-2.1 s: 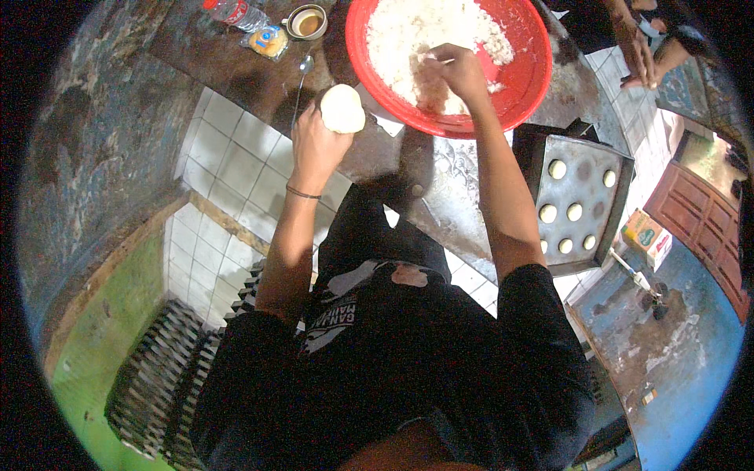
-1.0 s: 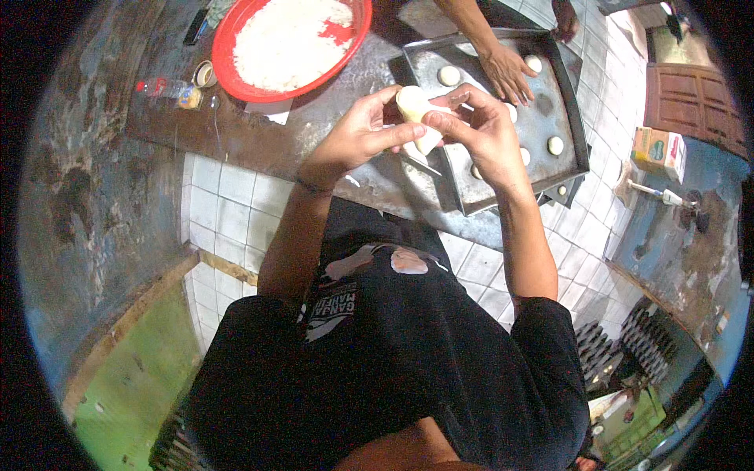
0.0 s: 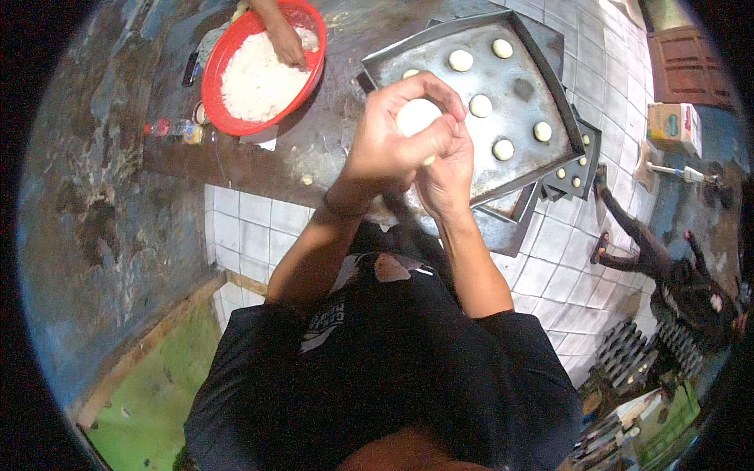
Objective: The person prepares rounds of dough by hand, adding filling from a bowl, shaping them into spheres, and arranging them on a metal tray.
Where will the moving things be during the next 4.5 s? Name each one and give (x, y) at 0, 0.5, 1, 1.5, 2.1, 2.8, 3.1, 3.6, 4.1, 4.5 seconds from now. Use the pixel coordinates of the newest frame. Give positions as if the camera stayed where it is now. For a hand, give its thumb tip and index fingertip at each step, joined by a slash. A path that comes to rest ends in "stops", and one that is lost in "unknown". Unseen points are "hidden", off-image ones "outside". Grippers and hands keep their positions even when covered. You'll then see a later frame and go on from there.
pale dough ball: (418, 120) (480, 130) (504, 106) (517, 88) (523, 89) (523, 89) (523, 89) (523, 89) hidden hidden
pale dough ball: hidden hidden hidden hidden hidden hidden hidden (428, 131) (389, 156) (291, 132)
left hand: (449, 124)/(452, 107) (498, 141)/(476, 74) (489, 133)/(481, 74) (419, 139)/(407, 93) (405, 148)/(397, 121) (383, 197)/(379, 169) (375, 201)/(370, 171) (368, 205)/(363, 179) (356, 149)/(355, 141) (277, 101)/(299, 120)
right hand: (419, 136)/(430, 100) (461, 141)/(456, 126) (504, 119)/(511, 102) (497, 97)/(524, 77) (503, 169)/(473, 169) (410, 202)/(420, 184) (407, 204)/(422, 185) (454, 152)/(460, 134) (398, 148)/(403, 148) (300, 107)/(302, 117)

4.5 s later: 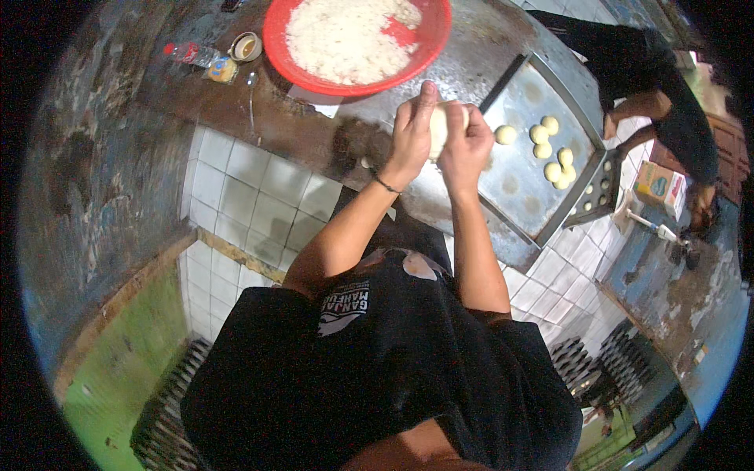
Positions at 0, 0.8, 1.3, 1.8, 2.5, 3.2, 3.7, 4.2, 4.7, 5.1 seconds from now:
pale dough ball: (441, 130) (269, 121) (304, 90) (441, 139) (552, 179) (570, 196) (494, 161) (486, 164) (486, 164) hidden
pale dough ball: (505, 134) (505, 134) (505, 134) (505, 134) (505, 134) (505, 134) (505, 134) (505, 134) (467, 139) (411, 107)
left hand: (433, 87)/(441, 116) (285, 129)/(268, 107) (323, 99)/(310, 79) (450, 165)/(451, 132) (545, 168)/(543, 151) (582, 201)/(587, 168) (472, 167)/(464, 115) (417, 183)/(397, 150) (468, 116)/(465, 125) (378, 65)/(398, 83)
right hand: (451, 104)/(441, 113) (357, 77)/(353, 64) (342, 60)/(336, 62) (450, 163)/(449, 113) (552, 179)/(552, 158) (554, 213)/(553, 194) (493, 169)/(494, 153) (484, 160)/(480, 141) (477, 139)/(473, 133) (422, 62)/(410, 80)

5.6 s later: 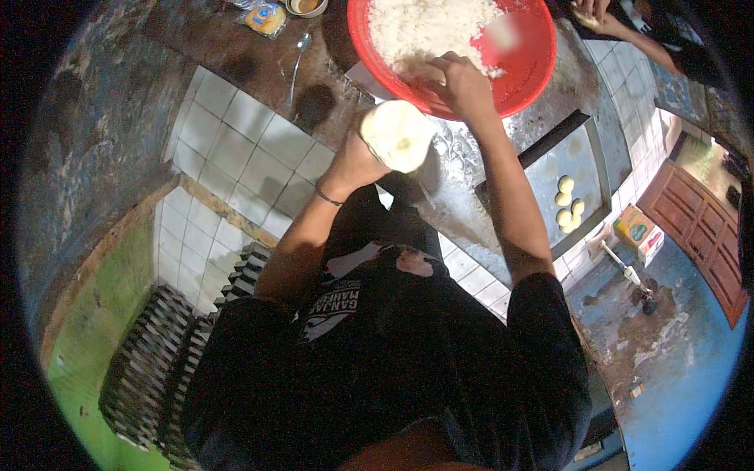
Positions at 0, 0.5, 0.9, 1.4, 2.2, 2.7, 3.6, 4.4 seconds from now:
pale dough ball: (397, 135) (372, 102) (463, 132) (557, 237) (588, 267) (596, 296) (522, 215) (536, 229)
left hand: (412, 147)/(407, 114) (398, 118)/(389, 96) (483, 162)/(483, 127) (556, 259)/(563, 236) (602, 274)/(614, 266) (600, 307)/(625, 289) (492, 213)/(510, 181) (543, 229)/(543, 202)
right hand: (433, 82)/(430, 66) (438, 78)/(434, 75) (499, 190)/(494, 156) (568, 256)/(567, 233) (579, 276)/(591, 252) (590, 292)/(591, 280) (513, 220)/(532, 202) (555, 221)/(556, 211)

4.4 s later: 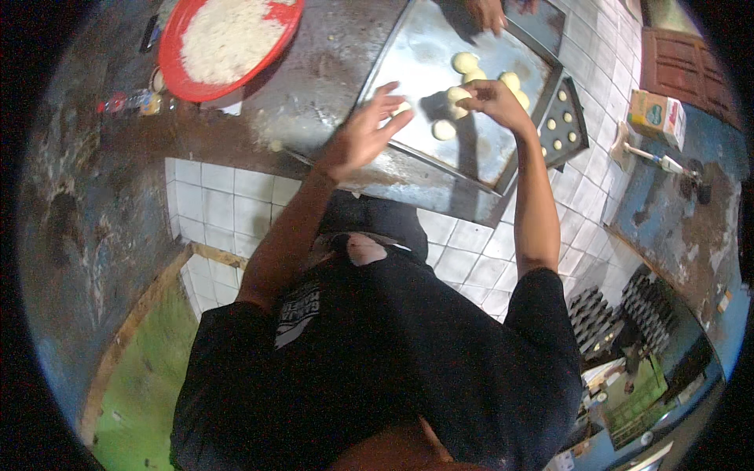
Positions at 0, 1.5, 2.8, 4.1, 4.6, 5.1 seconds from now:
pale dough ball: (458, 101) (163, 143) (350, 100) (466, 128) (504, 150) (482, 149)
left hand: (406, 115)/(397, 88) (182, 140)/(181, 133) (356, 104)/(369, 86) (497, 135)/(497, 100) (500, 160)/(511, 111) (422, 140)/(419, 84)
right hand: (462, 107)/(462, 98) (218, 74)/(213, 71) (375, 104)/(376, 81) (460, 135)/(441, 103) (492, 163)/(507, 132) (475, 154)/(488, 146)

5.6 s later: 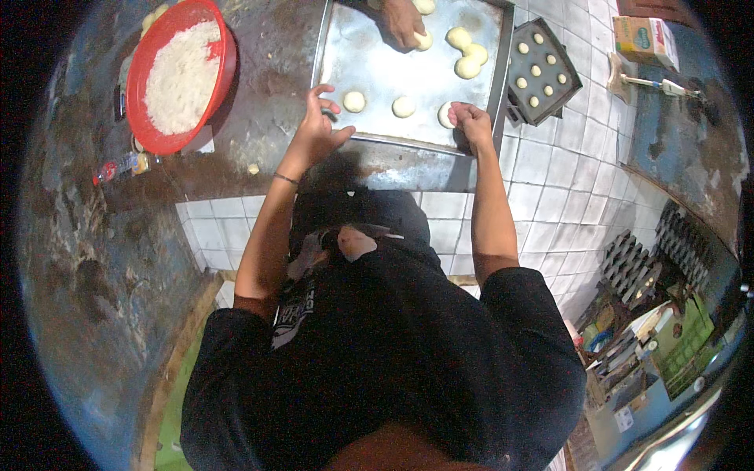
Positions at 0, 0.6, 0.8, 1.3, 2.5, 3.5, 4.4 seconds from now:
pale dough ball: (468, 67) (435, 76) (328, 104) (163, 149) (148, 162) (228, 167) (255, 109)
left hand: (351, 133)/(329, 91) (338, 118)/(323, 92) (321, 80)/(337, 84) (159, 120)/(186, 115) (172, 148)/(165, 137) (247, 129)/(264, 111) (329, 102)/(294, 40)
right hand: (455, 109)/(451, 108) (440, 73)/(438, 70) (345, 104)/(349, 96) (177, 101)/(188, 109) (154, 144)/(152, 140) (253, 183)/(208, 131) (310, 123)/(301, 114)

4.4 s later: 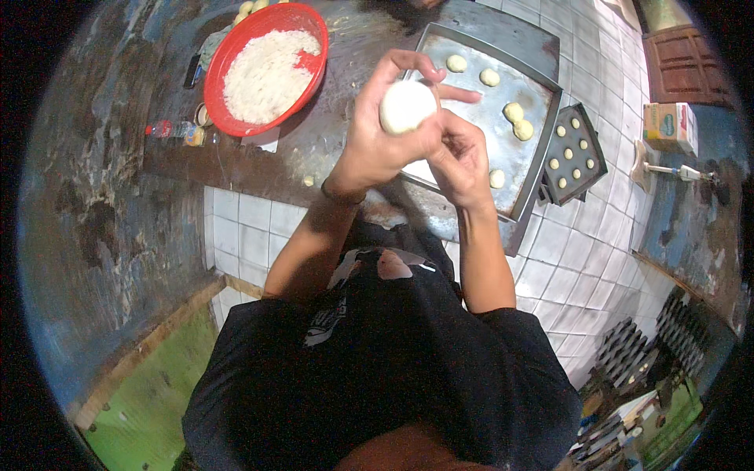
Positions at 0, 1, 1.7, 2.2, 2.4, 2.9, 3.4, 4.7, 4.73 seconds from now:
pale dough ball: (408, 107) (492, 114) (463, 112) (472, 110) stops
pale dough ball: (523, 130) (523, 130) (523, 130) (521, 128) (483, 122) (321, 111) (248, 154) (288, 138) (302, 142)
left hand: (450, 125)/(438, 74) (394, 155)/(380, 108) (397, 157)/(383, 122) (389, 159)/(380, 125) (395, 124)/(393, 114) (299, 82)/(326, 103) (267, 157)/(255, 140) (309, 147)/(304, 122) (317, 151)/(314, 126)
right hand: (422, 138)/(414, 130) (490, 116)/(501, 109) (452, 115)/(469, 97) (523, 133)/(529, 122) (488, 124)/(488, 123) (328, 87)/(333, 91) (254, 107)/(263, 100) (282, 167)/(262, 122) (290, 168)/(272, 122)

